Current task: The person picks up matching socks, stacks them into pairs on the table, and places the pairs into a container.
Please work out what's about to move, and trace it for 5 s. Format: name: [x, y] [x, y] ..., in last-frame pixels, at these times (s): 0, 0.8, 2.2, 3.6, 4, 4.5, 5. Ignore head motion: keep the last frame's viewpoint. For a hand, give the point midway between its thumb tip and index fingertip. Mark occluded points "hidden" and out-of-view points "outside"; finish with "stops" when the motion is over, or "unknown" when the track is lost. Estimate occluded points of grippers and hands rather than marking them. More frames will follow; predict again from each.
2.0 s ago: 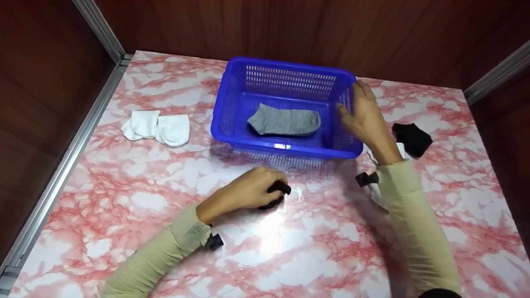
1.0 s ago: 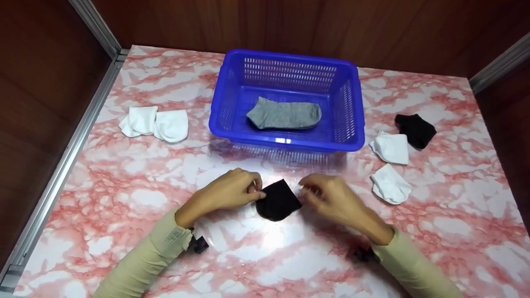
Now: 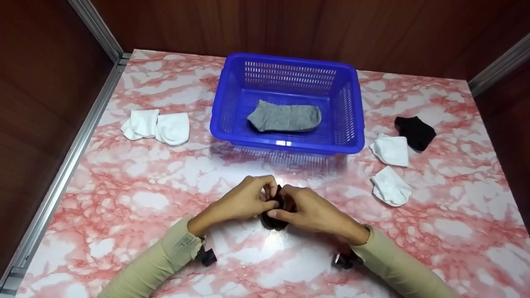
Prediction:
black ankle sock: [277, 209] [286, 186] stops
left hand: [278, 198] [267, 169] [260, 178] [261, 134] [250, 98] [243, 86] [234, 83]
right hand: [278, 207] [319, 182] [313, 185] [368, 144] [401, 114] [413, 110] [410, 121]

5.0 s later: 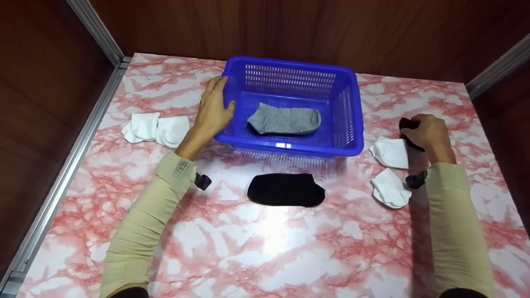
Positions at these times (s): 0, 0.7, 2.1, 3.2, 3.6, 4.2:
black ankle sock: [411, 132] [420, 128] [394, 128] [328, 164] [300, 178] [278, 186]
left hand: [234, 86] [230, 88] [230, 88] [232, 86] [249, 110] [274, 176]
right hand: [409, 123] [421, 123] [394, 122] [328, 159] [302, 174] [287, 186]

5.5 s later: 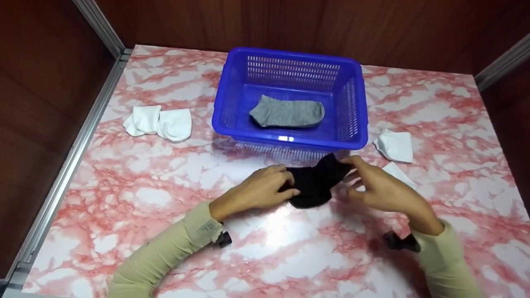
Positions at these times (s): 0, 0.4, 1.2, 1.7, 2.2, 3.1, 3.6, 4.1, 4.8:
black ankle sock: [303, 197] [303, 197] [303, 197] [303, 197] [288, 192] [287, 186] [290, 184] [297, 171] [304, 142]
black ankle sock: [319, 175] [318, 178] [300, 176] [290, 182] [289, 185] [288, 180] [291, 179] [298, 166] [303, 136]
left hand: [299, 187] [298, 189] [276, 168] [265, 173] [267, 182] [263, 173] [264, 168] [266, 157] [272, 132]
right hand: [344, 174] [345, 162] [336, 173] [322, 175] [322, 180] [319, 176] [324, 176] [334, 161] [338, 130]

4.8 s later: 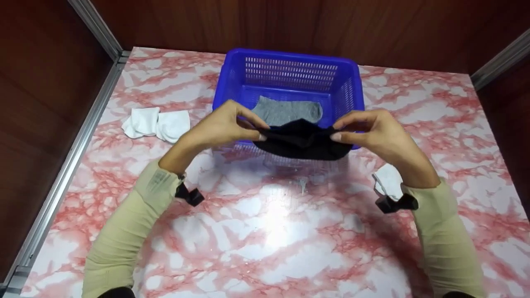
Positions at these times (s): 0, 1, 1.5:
black ankle sock: [301, 142] [298, 110] [295, 101]
black ankle sock: [301, 137] [298, 105] [295, 97]
left hand: [271, 132] [274, 94] [274, 87]
right hand: [336, 130] [326, 96] [321, 87]

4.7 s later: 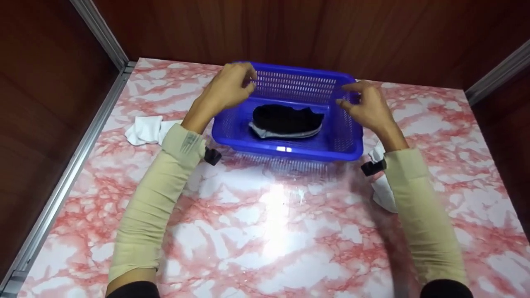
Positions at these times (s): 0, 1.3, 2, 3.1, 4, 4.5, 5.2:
white ankle sock: [168, 130] [182, 133] [184, 132] [199, 141] [261, 181] [274, 200] [265, 195]
left hand: [258, 80] [191, 124] [193, 131] [209, 136] [272, 169] [283, 181] [261, 184]
right hand: [344, 93] [354, 97] [354, 96] [353, 96] [355, 95] [327, 140] [275, 188]

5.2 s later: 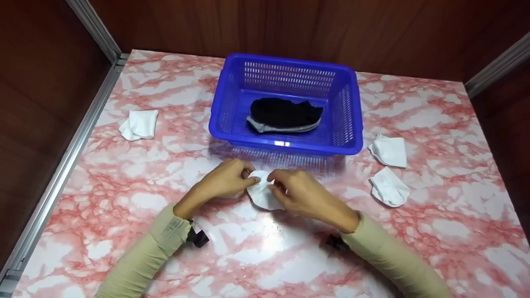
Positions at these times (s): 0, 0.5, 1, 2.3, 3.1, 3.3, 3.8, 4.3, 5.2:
white ankle sock: [263, 190] [258, 189] [263, 186] [284, 187] stops
left hand: [260, 179] [258, 180] [256, 177] [257, 177] [257, 173] [254, 169] [250, 152] [243, 123] [236, 85]
right hand: [274, 183] [261, 195] [273, 186] [315, 184] [315, 184] [318, 183] [336, 174] [369, 161] [392, 173]

